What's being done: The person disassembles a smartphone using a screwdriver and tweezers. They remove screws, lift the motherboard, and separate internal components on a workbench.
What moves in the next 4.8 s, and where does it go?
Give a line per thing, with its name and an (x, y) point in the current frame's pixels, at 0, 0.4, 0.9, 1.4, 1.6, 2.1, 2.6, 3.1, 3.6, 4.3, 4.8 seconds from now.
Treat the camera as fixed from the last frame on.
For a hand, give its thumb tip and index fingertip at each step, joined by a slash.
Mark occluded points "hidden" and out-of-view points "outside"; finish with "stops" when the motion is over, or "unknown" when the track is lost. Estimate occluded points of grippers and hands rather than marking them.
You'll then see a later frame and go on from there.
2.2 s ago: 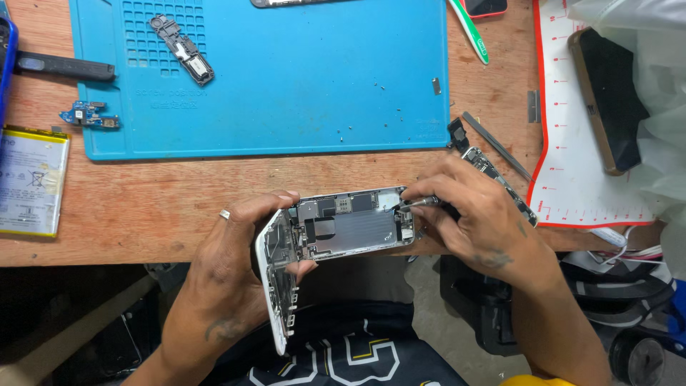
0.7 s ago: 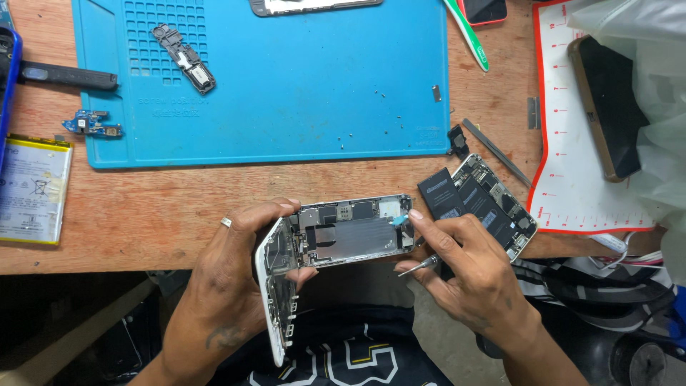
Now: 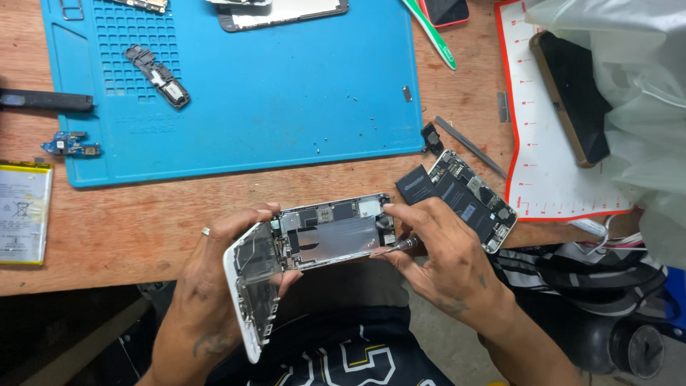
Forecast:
small silver screwdriver: (400, 247) (394, 211) (390, 230) (381, 248) (381, 248) (378, 245) (368, 227) (371, 228) (383, 226) (406, 219) (389, 244)
right hand: (377, 255)/(387, 203) (374, 264)/(382, 184) (372, 263)/(372, 201) (364, 273)/(367, 209) (361, 274)/(365, 211) (369, 250)/(365, 206) (381, 220)/(355, 206) (385, 224)/(354, 203) (397, 223)/(381, 212) (406, 217)/(392, 199) (370, 263)/(377, 204)

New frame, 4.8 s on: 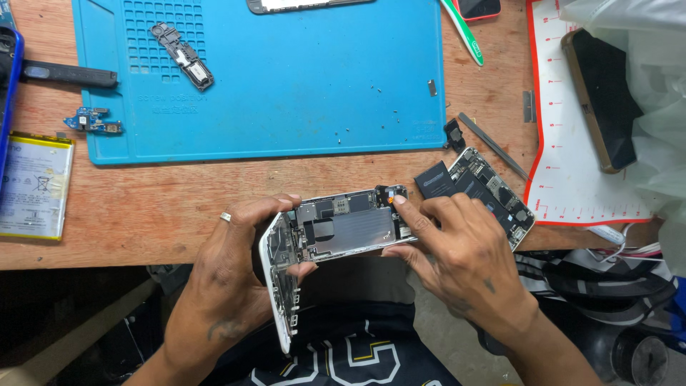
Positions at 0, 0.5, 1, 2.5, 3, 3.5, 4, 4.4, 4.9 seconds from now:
small silver screwdriver: (408, 239) (399, 245) (395, 249) (395, 248) (441, 228) (473, 138) (519, 133) (523, 145) (498, 183)
black phone battery: (436, 183) (436, 183) (436, 183) (436, 183) (436, 183) (440, 198) (432, 198) stops
small black speaker module: (454, 135) (454, 135) (454, 135) (454, 135) (454, 135) (457, 132) (472, 130) (468, 149) (443, 173)
right hand: (388, 257)/(399, 198) (380, 253)/(399, 196) (382, 251)/(395, 191) (384, 249)/(392, 200) (412, 211)/(425, 174) (443, 148)/(457, 114) (493, 121)/(487, 130) (490, 139)/(483, 146) (465, 169)/(460, 167)

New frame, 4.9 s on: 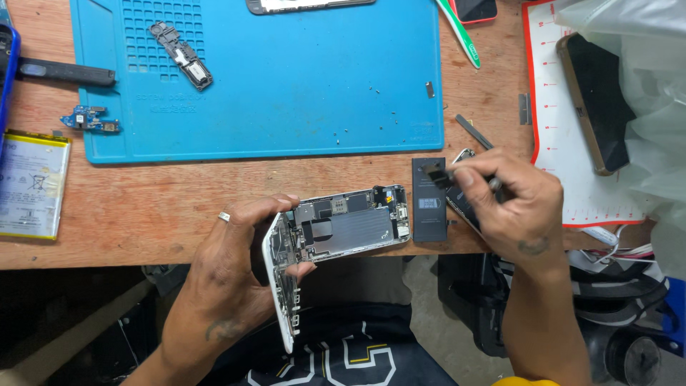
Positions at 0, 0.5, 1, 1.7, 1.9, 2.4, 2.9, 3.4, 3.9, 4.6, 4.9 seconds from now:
small silver screwdriver: (494, 184) (472, 190) (501, 146) (497, 124) (498, 125) (497, 127) (474, 207) (452, 232) (444, 242) (444, 215) (419, 261)
small black speaker module: (439, 175) (428, 178) (454, 138) (455, 120) (455, 120) (457, 120) (425, 179) (410, 191) (405, 197) (431, 159) (429, 158)
right hand: (462, 171)/(457, 169) (443, 173)/(442, 173) (475, 133)/(474, 134) (472, 113)/(473, 114) (475, 114)/(475, 118) (475, 116)/(475, 116) (443, 182)/(447, 176) (426, 197)/(432, 190) (417, 206)/(425, 195) (430, 179)/(438, 168) (406, 227)/(402, 209)

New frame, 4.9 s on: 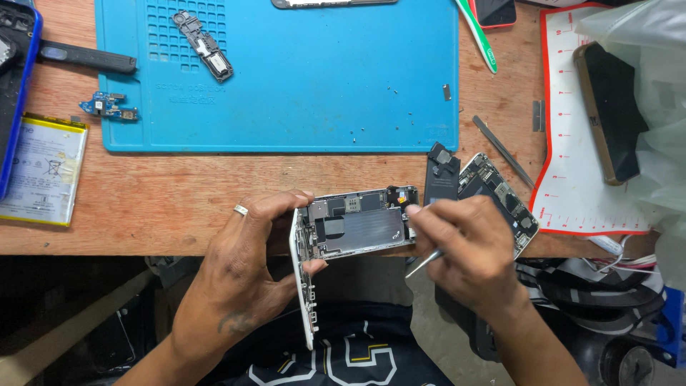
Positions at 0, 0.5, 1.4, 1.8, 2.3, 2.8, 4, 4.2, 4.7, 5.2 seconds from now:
small silver screwdriver: (429, 261) (404, 260) (409, 237) (406, 239) (395, 253) (392, 251) (456, 250) (442, 248) (459, 251) (456, 251)
right hand: (416, 226)/(414, 207) (389, 227)/(390, 209) (394, 214)/(391, 197) (400, 217)/(385, 199) (395, 225)/(384, 197) (372, 234)/(388, 199) (421, 217)/(414, 204) (409, 220)/(407, 203) (425, 228)/(430, 203) (417, 234)/(424, 208)

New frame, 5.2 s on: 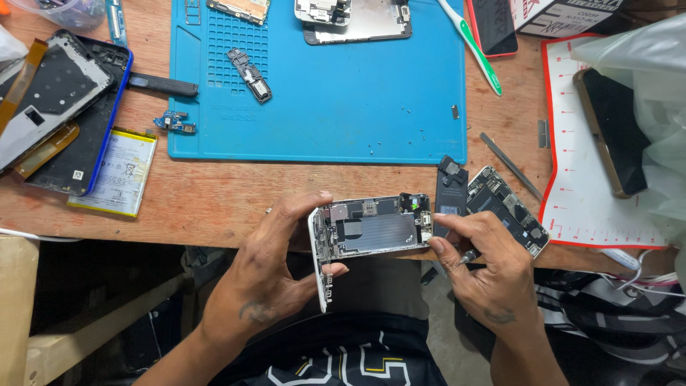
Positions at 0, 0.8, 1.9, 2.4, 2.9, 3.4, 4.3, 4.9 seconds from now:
small silver screwdriver: (467, 257) (423, 253) (356, 210) (349, 208) (346, 208) (357, 198) (358, 204) (351, 203)
right hand: (431, 241)/(437, 218) (396, 260)/(406, 216) (372, 233)/(368, 212) (359, 228)/(361, 213) (355, 225)/(359, 212) (327, 197)/(356, 179) (343, 213)/(325, 156) (361, 215)/(365, 203)

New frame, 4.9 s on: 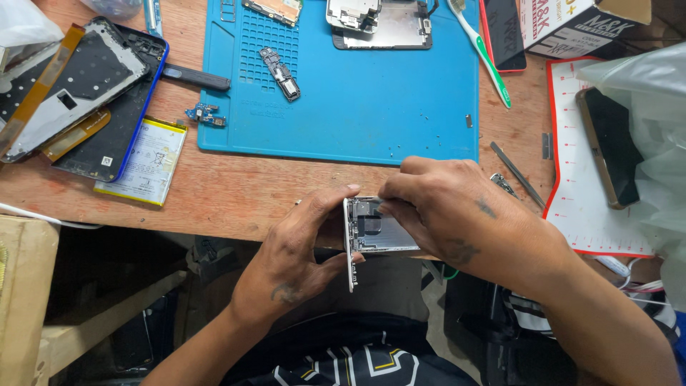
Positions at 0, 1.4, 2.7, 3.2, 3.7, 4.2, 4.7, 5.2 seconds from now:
opened white smartphone: (384, 226) (379, 221) (370, 219) (367, 220) (363, 222) (360, 222) (360, 222) (367, 222)
small silver screwdriver: (376, 202) hidden (365, 204) (362, 214) (362, 194) (358, 212) (363, 220) (362, 211)
right hand: (386, 213)/(389, 203) (367, 171)/(346, 139) (383, 227)/(377, 213) (376, 237)/(369, 218) (372, 215)/(397, 216) (370, 238)/(377, 227) (388, 241)/(360, 204) (387, 231)/(371, 216)

